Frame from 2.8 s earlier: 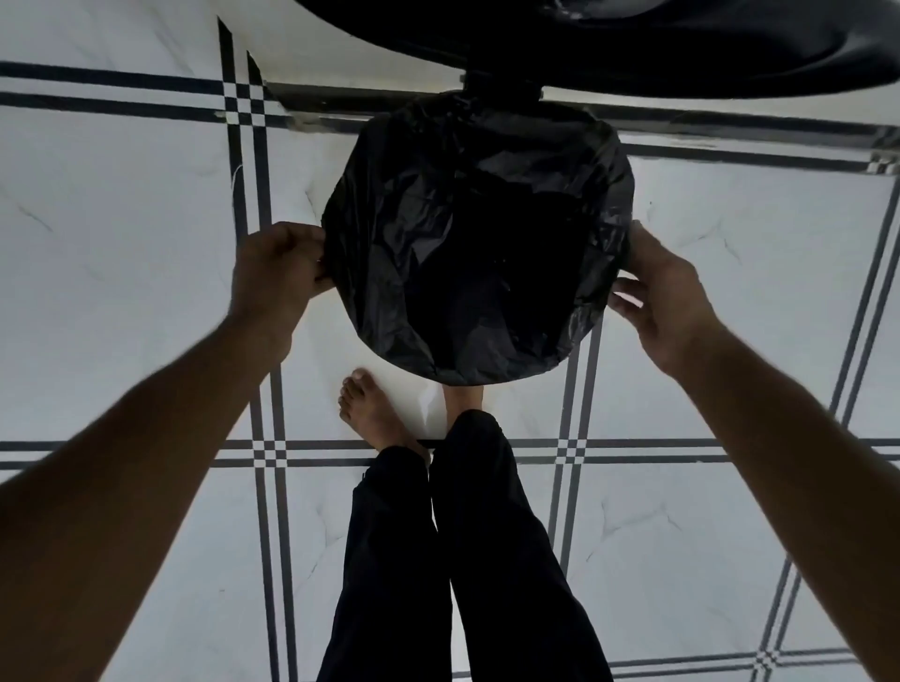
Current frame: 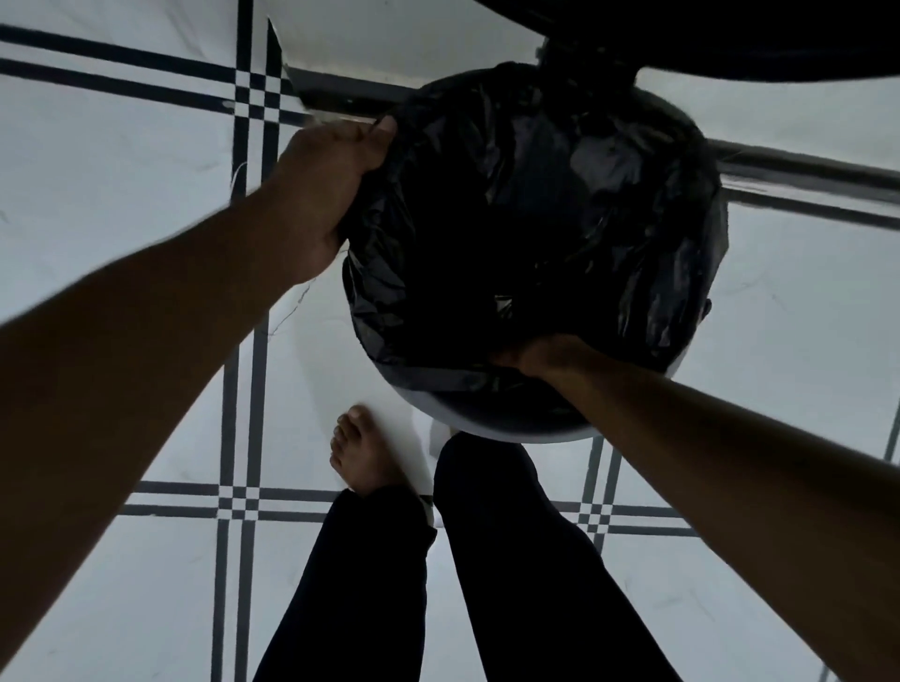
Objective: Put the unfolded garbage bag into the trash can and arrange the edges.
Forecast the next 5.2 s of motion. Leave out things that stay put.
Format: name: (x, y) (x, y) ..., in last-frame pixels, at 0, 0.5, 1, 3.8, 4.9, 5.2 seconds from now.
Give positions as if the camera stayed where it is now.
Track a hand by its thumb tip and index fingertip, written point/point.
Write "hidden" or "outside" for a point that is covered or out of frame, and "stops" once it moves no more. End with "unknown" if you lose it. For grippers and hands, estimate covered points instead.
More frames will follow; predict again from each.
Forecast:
black garbage bag: (534, 232) (535, 229) (533, 242) (526, 238) (541, 257) (524, 264)
right hand: (490, 358)/(511, 336) (506, 303)/(489, 249) (513, 329)/(506, 315) (709, 125)/(724, 129) (679, 404)/(682, 388) (680, 346)/(674, 335)

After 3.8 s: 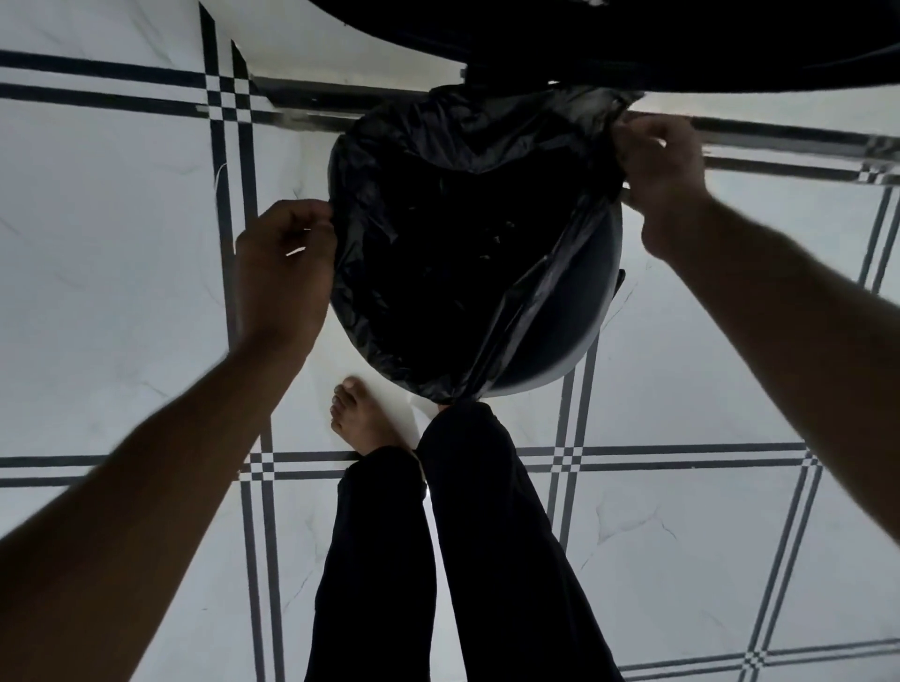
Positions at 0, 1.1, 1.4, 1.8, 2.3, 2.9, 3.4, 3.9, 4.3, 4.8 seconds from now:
black garbage bag: (464, 232) (480, 245) (471, 249) (480, 243) (484, 245) (476, 236) (506, 234) (514, 232) (509, 236) (499, 240)
left hand: (322, 230)/(341, 215) (338, 215)/(346, 207) (334, 218)/(343, 212) (332, 217)/(343, 208) (337, 213)/(352, 209) (269, 156)/(346, 219) (278, 192)/(349, 229) (284, 194)/(355, 233) (295, 198)/(357, 236) (339, 331)/(357, 317)
right hand: (611, 125)/(625, 126) (606, 358)/(609, 344) (615, 308)/(609, 299) (617, 139)/(612, 133) (575, 118)/(584, 130) (442, 270)/(439, 233) (446, 223)/(453, 211) (441, 285)/(450, 231) (483, 284)/(489, 237) (601, 285)/(601, 253)

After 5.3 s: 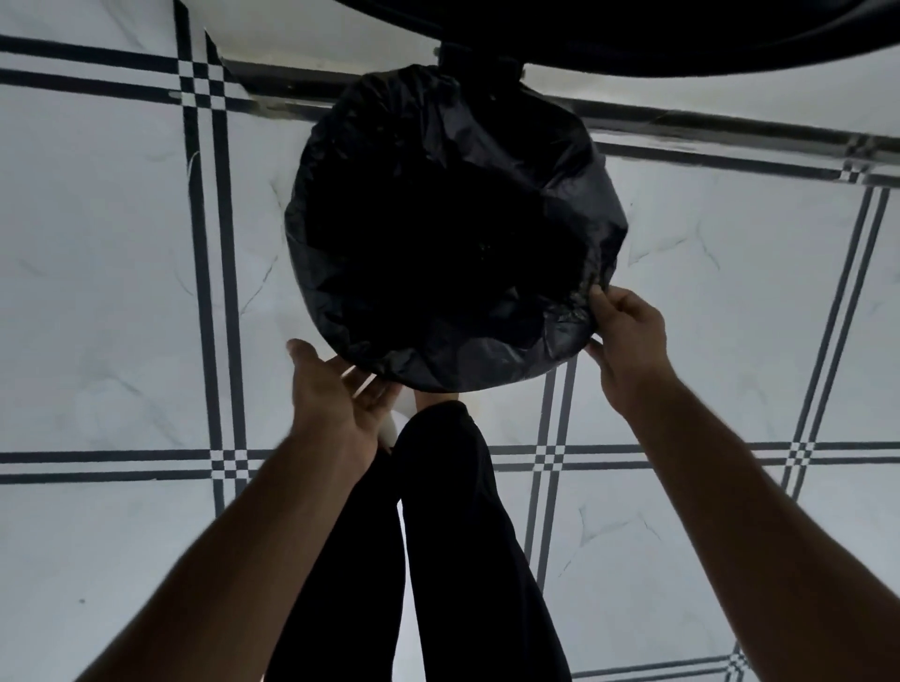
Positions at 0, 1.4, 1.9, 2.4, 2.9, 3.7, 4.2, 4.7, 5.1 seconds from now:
right hand: (590, 290)/(583, 302) (551, 105)/(524, 144) (548, 106)/(526, 135) (623, 162)/(612, 194) (599, 207)/(548, 241) (590, 312)/(554, 313) (604, 309)/(555, 306) (612, 286)/(571, 306) (626, 220)/(613, 224)

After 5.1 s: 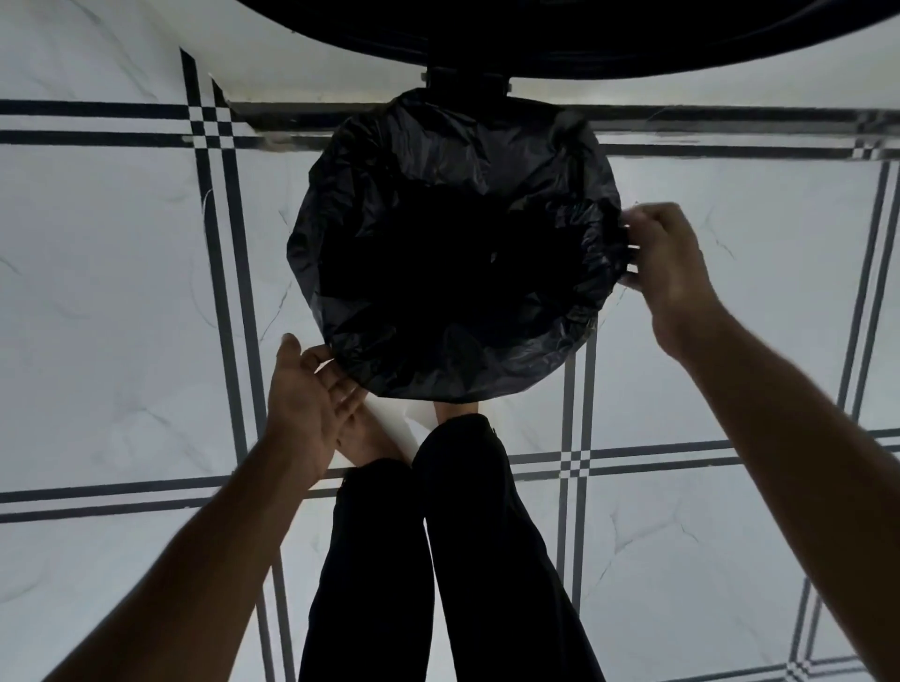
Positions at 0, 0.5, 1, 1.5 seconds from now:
left hand: (296, 335)/(349, 343) (285, 319)/(340, 332) (291, 301)/(348, 314) (296, 305)/(342, 324)
right hand: (628, 219)/(616, 225) (563, 187)/(564, 212) (610, 163)/(583, 199) (604, 127)/(566, 172)

